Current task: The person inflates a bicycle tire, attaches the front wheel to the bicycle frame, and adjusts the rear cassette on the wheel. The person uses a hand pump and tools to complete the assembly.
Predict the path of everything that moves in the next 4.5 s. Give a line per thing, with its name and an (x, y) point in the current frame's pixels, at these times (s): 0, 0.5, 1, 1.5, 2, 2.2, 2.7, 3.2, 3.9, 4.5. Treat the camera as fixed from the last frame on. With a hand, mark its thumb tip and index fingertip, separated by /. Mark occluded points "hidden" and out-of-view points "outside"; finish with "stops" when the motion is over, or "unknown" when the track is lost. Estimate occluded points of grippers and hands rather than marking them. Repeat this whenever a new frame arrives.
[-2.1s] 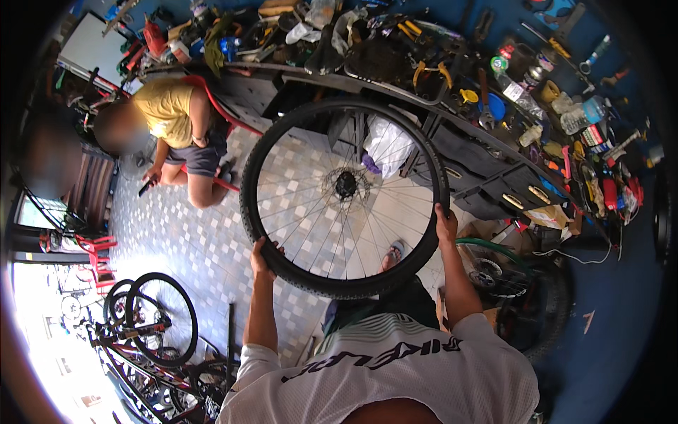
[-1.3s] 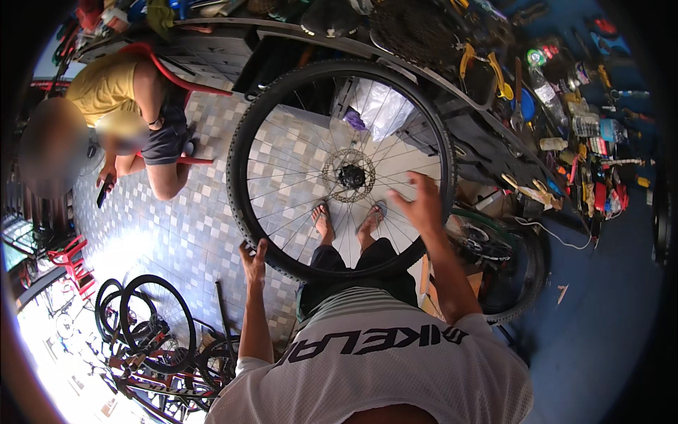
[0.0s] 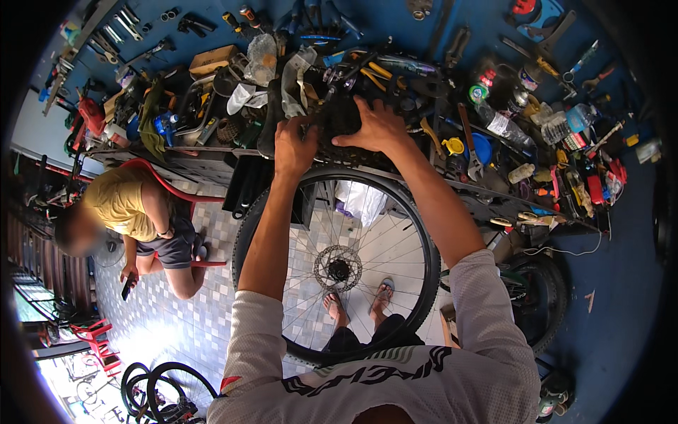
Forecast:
large cassette sprocket cluster: (343, 124) (341, 126) (349, 126) (340, 129) (308, 209) (311, 230) (317, 245) (339, 270) stops
smaller dark sprocket stack: hidden (353, 113) (392, 118) (409, 120) (415, 139) (409, 150) (396, 155) (402, 165) (413, 172) (416, 176)
left hand: (314, 128)/(307, 119) (314, 138)/(303, 139) (322, 133)/(301, 129) (307, 141)/(296, 138) (271, 223)/(265, 216) (275, 244)/(270, 236) (278, 255)/(273, 245) (314, 250)/(318, 241) (321, 250)/(323, 242) (321, 250)/(322, 241)
right hand: (339, 147)/(361, 98) (346, 134)/(364, 99) (386, 143)/(402, 101) (397, 140)/(412, 106) (405, 156)/(420, 124) (397, 172)/(413, 135) (388, 179)/(401, 135) (393, 189)/(406, 145) (401, 197)/(415, 156) (407, 199)/(416, 158)

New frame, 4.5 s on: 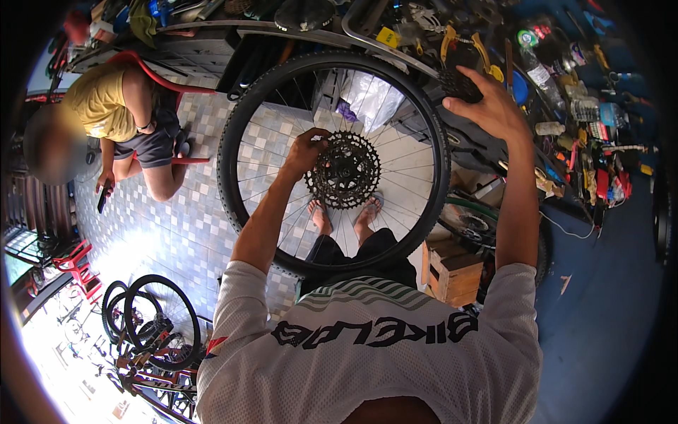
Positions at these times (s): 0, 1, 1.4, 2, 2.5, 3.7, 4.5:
smaller dark sprocket stack: (461, 85) (451, 105) (425, 118) (375, 147) (359, 156) (351, 166) (347, 166)
left hand: (325, 145)/(327, 136) (343, 161)/(343, 157) (345, 165)/(344, 161) (363, 154)/(363, 144) (355, 162)/(351, 148) (338, 166)/(337, 148) (338, 163)/(334, 142)
right hand: (447, 104)/(462, 67) (439, 125)/(454, 83) (418, 144)/(431, 98) (374, 175)/(380, 117) (355, 183)/(362, 131) (368, 156)/(370, 161) (364, 169)/(369, 174)

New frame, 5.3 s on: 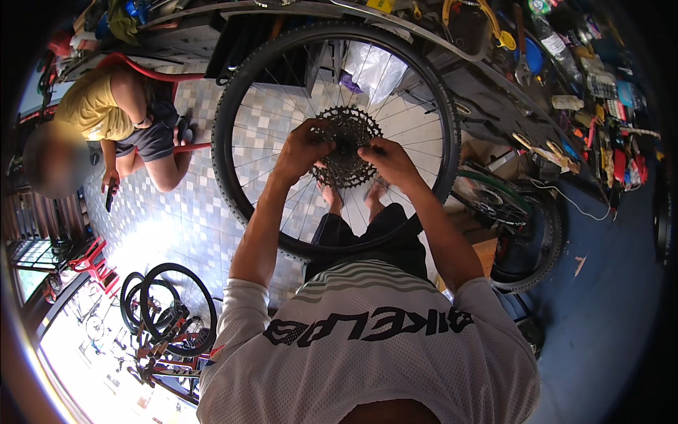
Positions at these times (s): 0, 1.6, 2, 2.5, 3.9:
left hand: (331, 147)/(327, 125) (332, 154)/(325, 139) (331, 151)/(325, 137) (329, 153)/(322, 135) (336, 147)/(330, 130)

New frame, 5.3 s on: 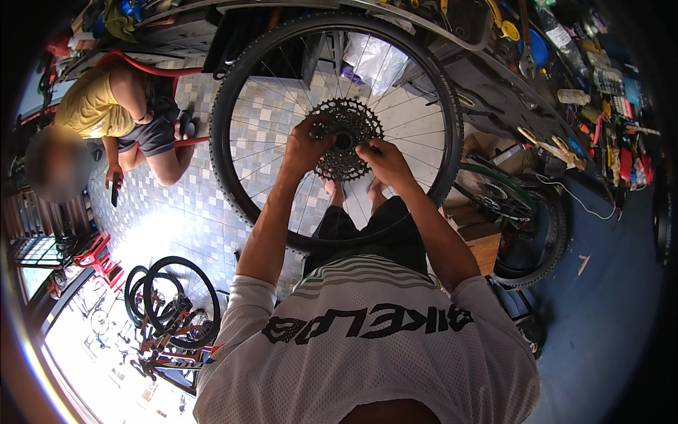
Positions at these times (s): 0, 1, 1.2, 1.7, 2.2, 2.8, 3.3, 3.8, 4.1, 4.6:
right hand: (356, 149)/(366, 154) (354, 150)/(367, 159) (354, 149)/(367, 156) (355, 149)/(369, 155) (355, 147)/(368, 155) (355, 138)/(366, 139) stops

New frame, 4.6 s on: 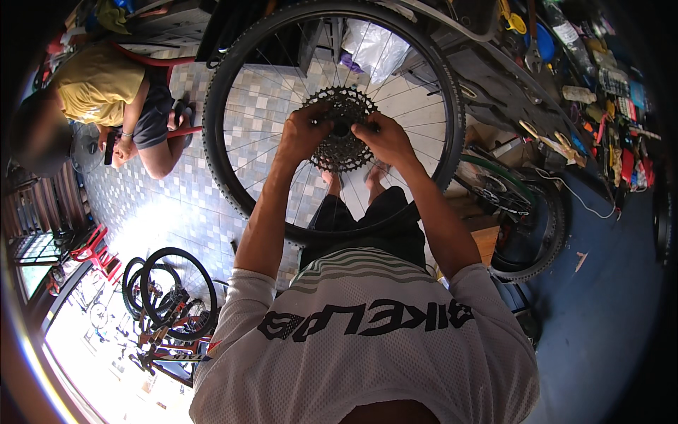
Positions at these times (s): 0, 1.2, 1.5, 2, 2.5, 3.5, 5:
right hand: (353, 129)/(365, 128) (353, 130)/(365, 129) (352, 130)/(365, 130) (352, 131)/(365, 126) (351, 131)/(365, 125) (354, 131)/(364, 125) (338, 151)/(350, 114)

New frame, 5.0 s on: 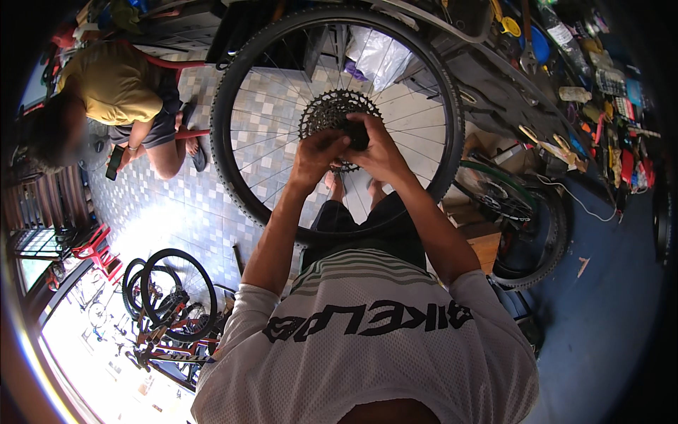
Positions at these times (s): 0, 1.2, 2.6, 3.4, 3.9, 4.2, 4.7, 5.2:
small black cassette cogs: (354, 135) (340, 138) (345, 131) (345, 131) (346, 132) (347, 131) (355, 124) (352, 125)
left hand: (346, 141)/(344, 136) (325, 136)/(330, 135) (333, 129)/(327, 123) (332, 130)/(327, 119) (331, 132)/(326, 118) (334, 138)/(337, 117) (345, 135)/(340, 129) (343, 133)/(341, 129)
right hand: (341, 151)/(353, 115) (351, 134)/(352, 136) (354, 132)/(359, 120) (352, 138)/(360, 125) (353, 136)/(360, 125) (357, 134)/(361, 119) (362, 137)/(356, 104) (362, 131)/(355, 116)

